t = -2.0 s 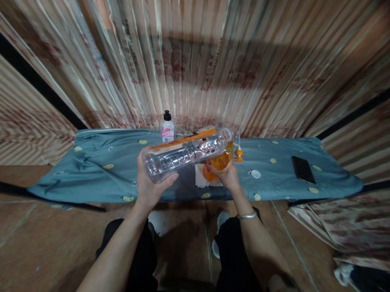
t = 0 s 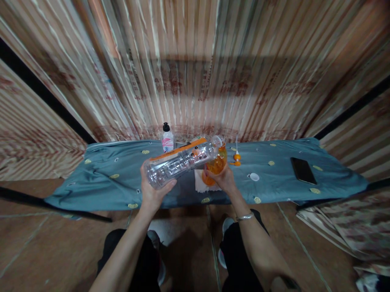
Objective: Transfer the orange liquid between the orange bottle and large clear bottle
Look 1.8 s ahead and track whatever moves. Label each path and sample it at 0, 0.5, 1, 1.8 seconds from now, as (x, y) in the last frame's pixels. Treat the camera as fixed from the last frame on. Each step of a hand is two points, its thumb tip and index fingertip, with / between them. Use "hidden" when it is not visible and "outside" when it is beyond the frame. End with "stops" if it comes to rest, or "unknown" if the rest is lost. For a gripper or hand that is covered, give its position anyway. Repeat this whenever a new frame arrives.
left hand: (177, 179)/(152, 160) (178, 176)/(155, 159) (178, 177)/(160, 157) (175, 180)/(155, 163)

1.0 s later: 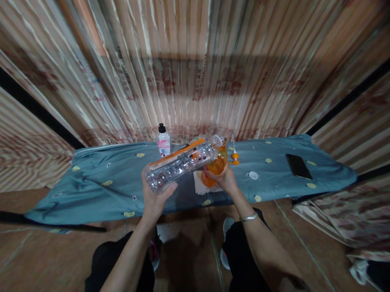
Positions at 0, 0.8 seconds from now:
left hand: (177, 181)/(156, 161) (175, 185)/(152, 167)

